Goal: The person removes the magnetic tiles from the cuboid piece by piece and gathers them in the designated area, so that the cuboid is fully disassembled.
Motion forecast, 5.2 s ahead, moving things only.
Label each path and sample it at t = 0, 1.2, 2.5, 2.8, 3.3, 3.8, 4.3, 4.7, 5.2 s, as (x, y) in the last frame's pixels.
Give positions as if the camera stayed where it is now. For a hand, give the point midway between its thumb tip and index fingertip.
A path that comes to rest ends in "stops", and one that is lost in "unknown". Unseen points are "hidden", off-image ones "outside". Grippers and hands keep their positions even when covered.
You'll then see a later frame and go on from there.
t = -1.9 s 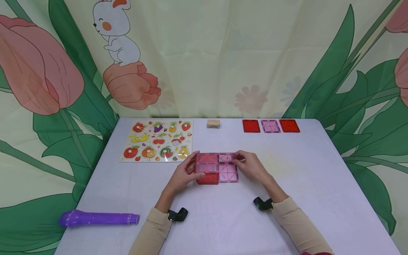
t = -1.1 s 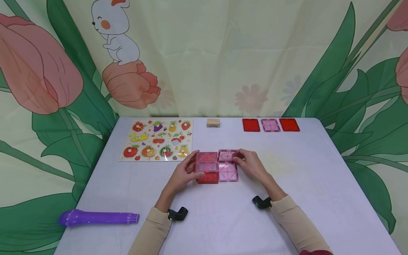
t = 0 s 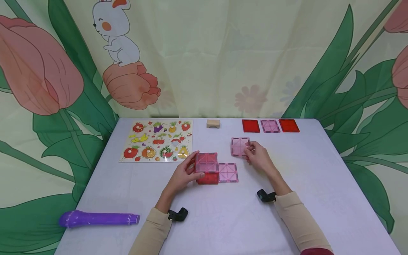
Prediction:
pink square magnetic tile: (240, 147) (255, 142) stops
right hand: (248, 148) (265, 144) (260, 145) (259, 144) (244, 155) (232, 167) (230, 171) (231, 171) (236, 169)

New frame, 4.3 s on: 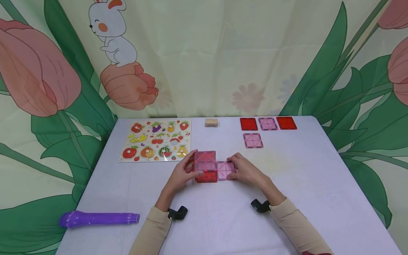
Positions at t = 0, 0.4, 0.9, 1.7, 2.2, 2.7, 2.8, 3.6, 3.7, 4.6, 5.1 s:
pink square magnetic tile: (226, 171) (227, 170) (230, 170) (241, 162) (255, 153) (268, 142) (271, 142) (276, 139) (276, 139) stops
right hand: (229, 169) (229, 169) (235, 167) (251, 160) (266, 152) (279, 143) (282, 142) (288, 139) (287, 139) (282, 140) (281, 141)

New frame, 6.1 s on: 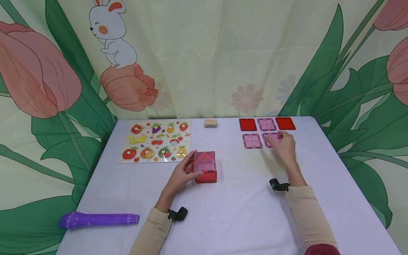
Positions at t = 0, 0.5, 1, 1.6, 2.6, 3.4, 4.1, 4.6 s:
right hand: (276, 134) (264, 133) (245, 138) (223, 151) (213, 161) stops

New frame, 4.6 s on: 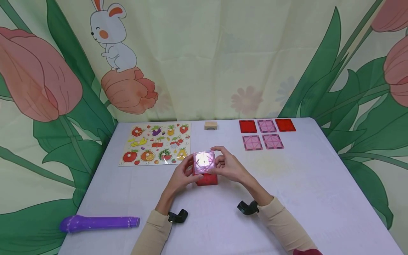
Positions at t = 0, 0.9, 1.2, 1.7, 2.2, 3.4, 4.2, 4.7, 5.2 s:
pink square magnetic tile: (204, 162) (210, 157) (217, 153) (232, 147) (250, 141) (289, 135) (296, 139) stops
right hand: (212, 161) (220, 156) (227, 155) (242, 151) (261, 144) (299, 136) (308, 139) (306, 142) (302, 143)

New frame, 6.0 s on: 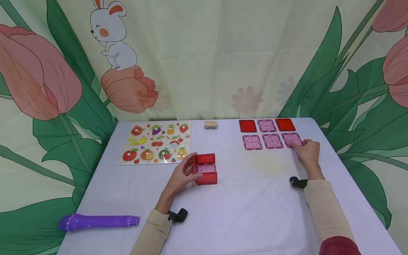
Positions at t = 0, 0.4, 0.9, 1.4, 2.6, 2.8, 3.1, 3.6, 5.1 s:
red square magnetic tile: (206, 178) (206, 178) (206, 178) (206, 178) (206, 178) (206, 178) (207, 179) (207, 179) (222, 175)
right hand: (302, 142) (301, 136) (288, 132) (271, 135) (225, 161) (219, 167) (215, 174) (214, 178) (228, 171)

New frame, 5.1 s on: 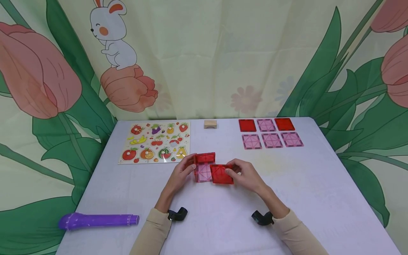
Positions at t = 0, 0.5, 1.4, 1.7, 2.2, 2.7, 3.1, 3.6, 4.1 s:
red square magnetic tile: (222, 174) (237, 165) (256, 161) (256, 160) (256, 160) (256, 160) (256, 161) (254, 163) (254, 163)
right hand: (228, 171) (244, 159) (263, 152) (263, 154) (264, 156) (264, 157) (264, 154) (258, 148) (244, 147)

